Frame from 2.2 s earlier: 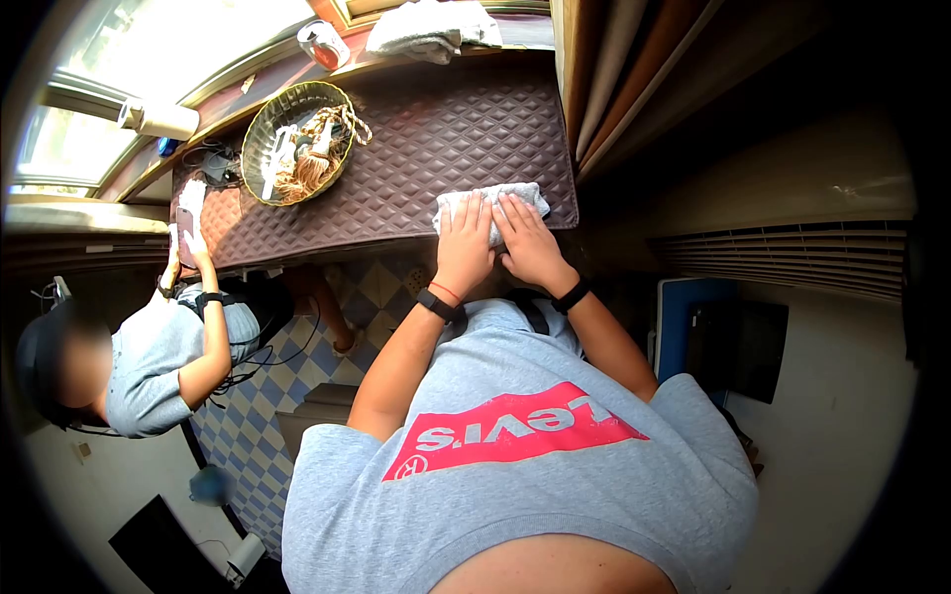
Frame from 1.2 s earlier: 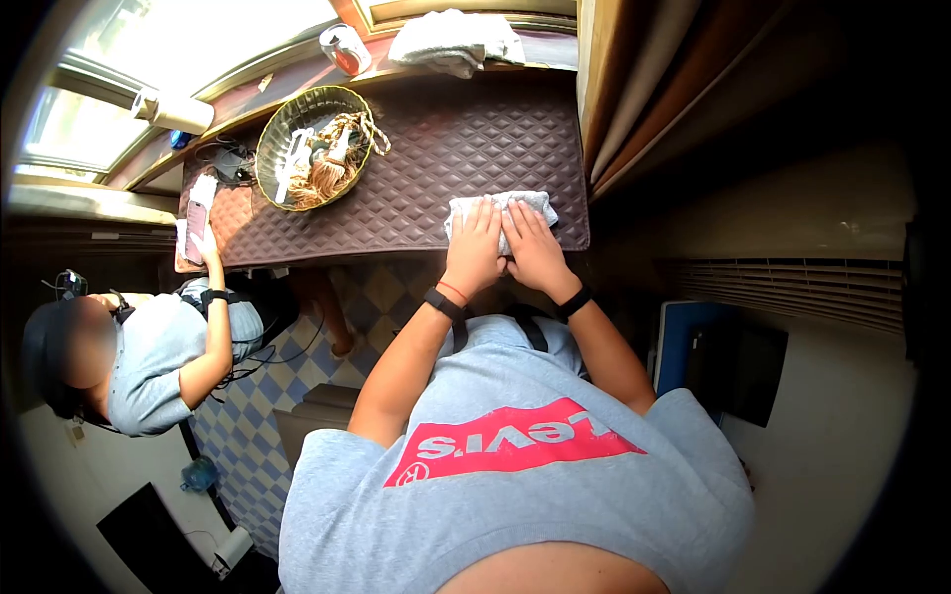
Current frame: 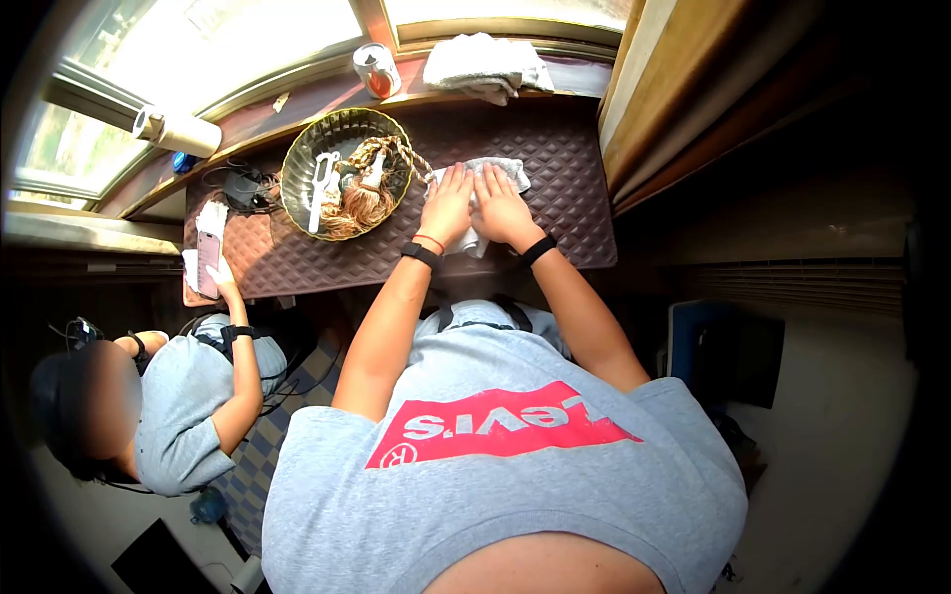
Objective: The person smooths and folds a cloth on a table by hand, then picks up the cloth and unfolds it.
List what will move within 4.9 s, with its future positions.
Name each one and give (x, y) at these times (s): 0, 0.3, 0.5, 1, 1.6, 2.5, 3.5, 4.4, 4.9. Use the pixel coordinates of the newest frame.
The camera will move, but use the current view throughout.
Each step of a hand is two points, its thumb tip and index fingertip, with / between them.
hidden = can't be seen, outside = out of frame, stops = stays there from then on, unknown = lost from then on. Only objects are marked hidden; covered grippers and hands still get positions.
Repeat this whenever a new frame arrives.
light grey cleaning cloth: (475, 196) (476, 219) (472, 240) (471, 241) (471, 204) (467, 148) (476, 176) (503, 219) (526, 158)
left hand: (468, 209)/(469, 172) (471, 235)/(468, 196) (468, 259)/(464, 218) (467, 259)/(465, 223) (468, 209)/(463, 177) (466, 146)/(462, 131) (472, 176)/(468, 150) (505, 235)/(507, 203) (525, 164)/(519, 133)
right hand: (473, 214)/(478, 174) (479, 240)/(481, 199) (479, 263)/(478, 225) (478, 270)/(473, 227) (474, 219)/(470, 181) (473, 159)/(464, 130) (480, 188)/(479, 160) (509, 250)/(514, 215) (531, 174)/(526, 139)

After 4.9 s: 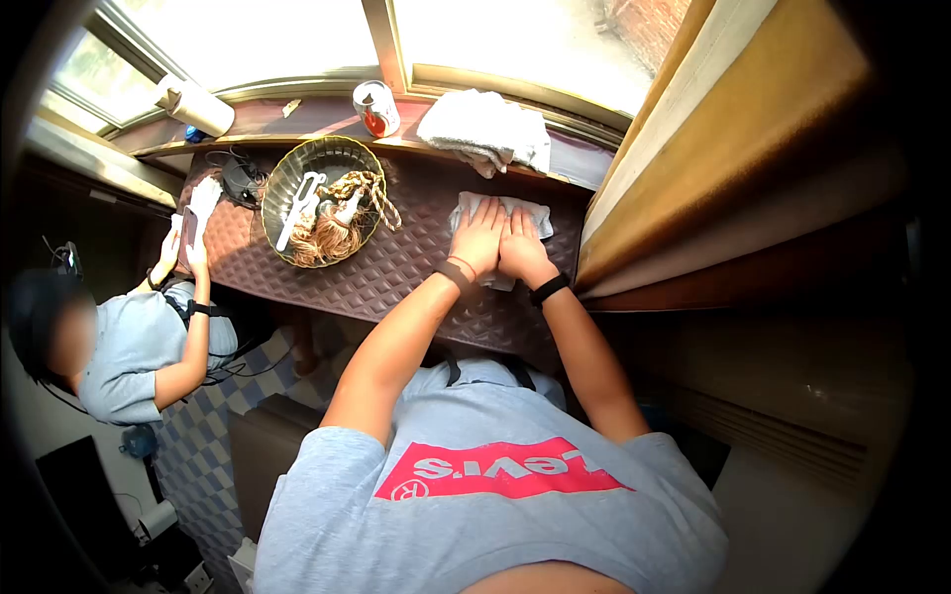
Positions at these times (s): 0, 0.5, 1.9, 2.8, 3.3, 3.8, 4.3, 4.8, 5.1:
light grey cleaning cloth: (501, 232) (503, 224) (501, 304) (514, 276) (532, 236) (533, 233) (480, 275) (467, 284) (475, 259)
left hand: (497, 238)/(502, 205) (504, 226)/(503, 199) (492, 327)/(504, 292) (508, 283)/(522, 256) (528, 241)/(540, 212) (531, 239)/(539, 212) (472, 296)/(479, 259) (459, 303)/(467, 270) (463, 277)/(476, 241)
right hand: (502, 249)/(508, 211) (506, 242)/(512, 209) (494, 338)/(512, 301) (508, 303)/(527, 268) (522, 264)/(545, 221) (531, 246)/(545, 222) (478, 294)/(490, 265) (466, 304)/(478, 274) (472, 275)/(486, 246)

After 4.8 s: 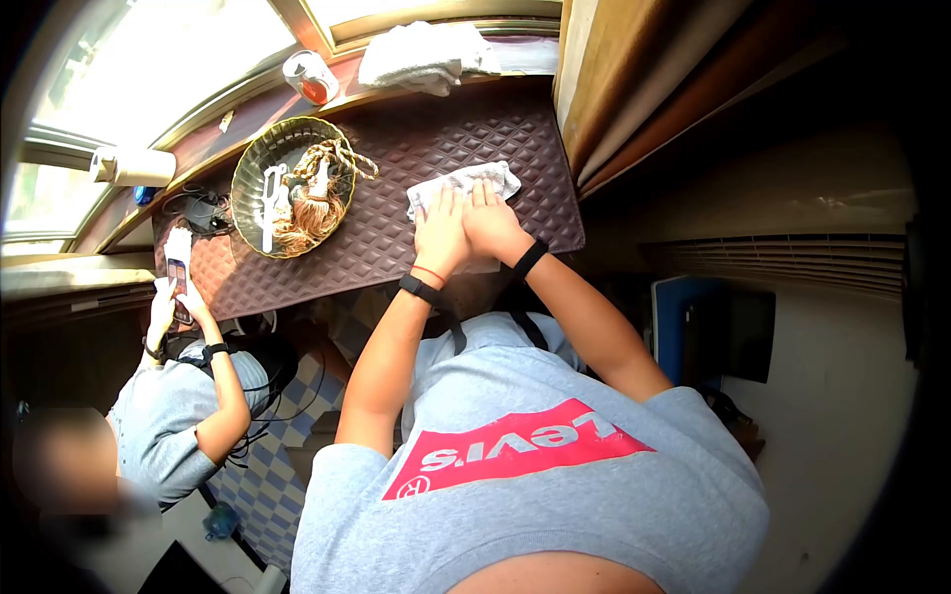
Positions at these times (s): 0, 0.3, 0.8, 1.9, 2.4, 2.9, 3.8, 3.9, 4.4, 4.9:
light grey cleaning cloth: (464, 206) (462, 180) (454, 139) (516, 194) (526, 202) (524, 188) (515, 146) (514, 145) (513, 168) (505, 200)
left hand: (464, 227)/(459, 193) (457, 202)/(456, 163) (453, 146)/(451, 119) (516, 203)/(513, 173) (528, 211)/(525, 181) (527, 190)/(525, 163) (521, 150)/(519, 121) (523, 150)/(521, 122) (514, 170)/(514, 151) (501, 201)/(500, 185)
right hand: (471, 227)/(471, 194) (465, 197)/(467, 164) (456, 148)/(457, 119) (519, 218)/(526, 178) (528, 229)/(536, 187) (534, 201)/(535, 167) (521, 158)/(522, 126) (521, 156)/(523, 124) (523, 181)/(523, 168) (508, 213)/(508, 194)

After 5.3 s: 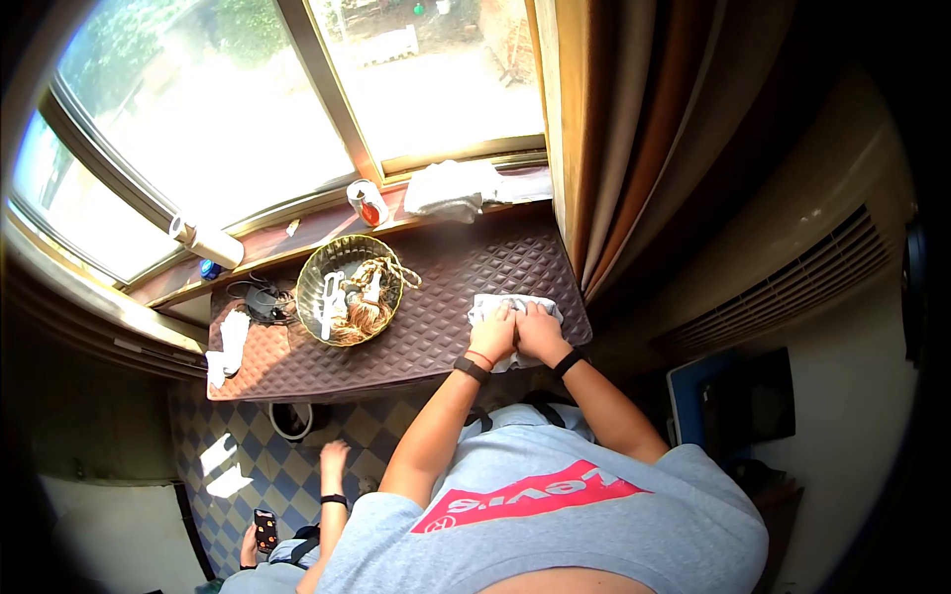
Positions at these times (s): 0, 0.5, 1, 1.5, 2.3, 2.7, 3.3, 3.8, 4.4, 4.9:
light grey cleaning cloth: (514, 324) (513, 327) (512, 329) (514, 330) (513, 328) (514, 326) (513, 326) (515, 328) (562, 328) (563, 327)
left hand: (512, 333)/(511, 315) (510, 346)/(511, 319) (509, 361)/(512, 319) (511, 357)/(510, 314) (512, 353)/(510, 315) (512, 348)/(510, 314) (514, 350)/(512, 315) (507, 348)/(513, 316) (562, 341)/(561, 321) (570, 333)/(563, 314)
right hand: (518, 337)/(520, 321) (518, 348)/(520, 322) (517, 358)/(516, 325) (520, 363)/(519, 325) (517, 361)/(519, 326) (515, 361)/(520, 326) (522, 353)/(521, 326) (521, 355)/(523, 328) (574, 344)/(570, 332) (582, 347)/(574, 321)

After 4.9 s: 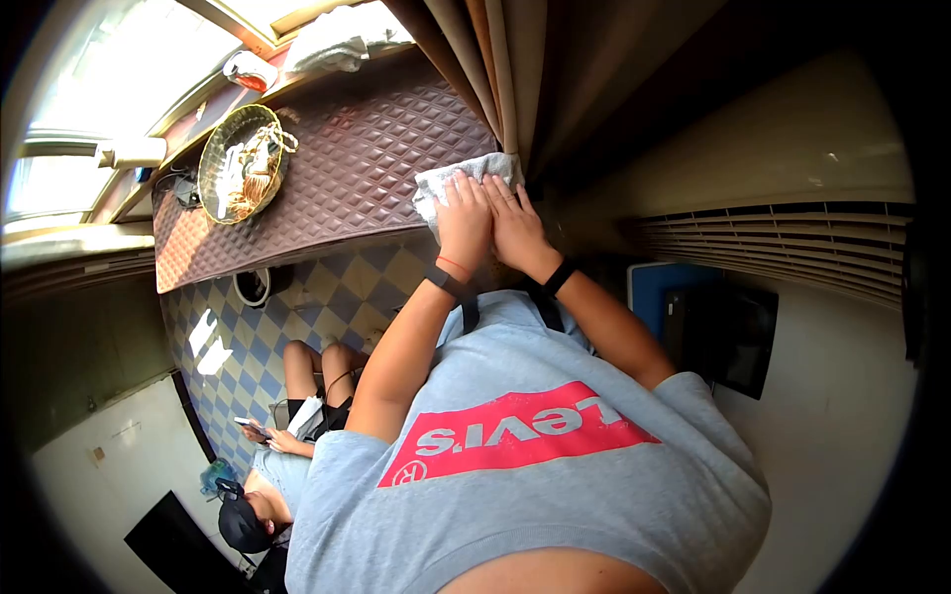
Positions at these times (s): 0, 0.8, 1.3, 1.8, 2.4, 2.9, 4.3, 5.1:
light grey cleaning cloth: (467, 193) (441, 198) (294, 241) (223, 262) (183, 265) (176, 275) (129, 368) (139, 436)
left hand: (476, 202)/(468, 177) (446, 218)/(440, 191) (293, 259)/(289, 236) (224, 276)/(216, 260) (175, 276)/(179, 269) (169, 279)/(170, 273) (125, 373)/(124, 370) (140, 445)/(139, 446)
right hand: (492, 221)/(482, 187) (457, 247)/(450, 194) (327, 279)/(299, 240) (244, 278)/(225, 260) (192, 279)/(189, 266) (184, 279)/(179, 266) (130, 364)/(128, 358) (138, 430)/(140, 429)

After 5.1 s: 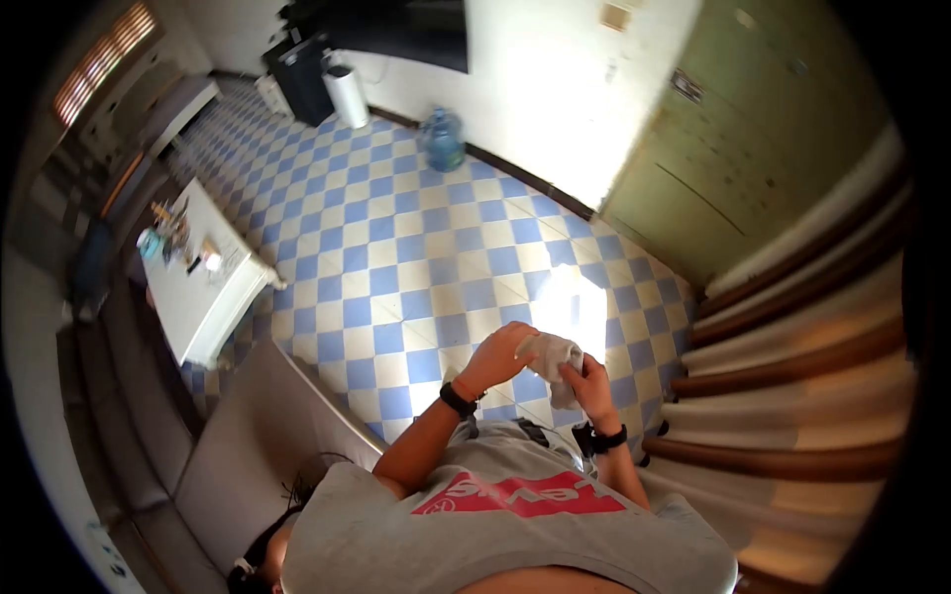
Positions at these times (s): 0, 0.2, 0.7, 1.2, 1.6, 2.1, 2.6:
light grey cleaning cloth: (551, 364) (477, 302) (386, 240) (311, 170) (273, 155) (266, 101) (270, 73)
left hand: (534, 354)/(538, 334) (469, 317)/(467, 287) (364, 238)/(367, 233) (283, 163)/(293, 164) (245, 154)/(255, 152) (246, 98)/(248, 98) (254, 72)/(254, 71)
right hand: (563, 368)/(562, 360) (483, 299)/(486, 297) (390, 231)/(390, 232) (342, 152)/(339, 154) (303, 135)/(294, 139) (305, 86)/(302, 85) (306, 60)/(302, 63)

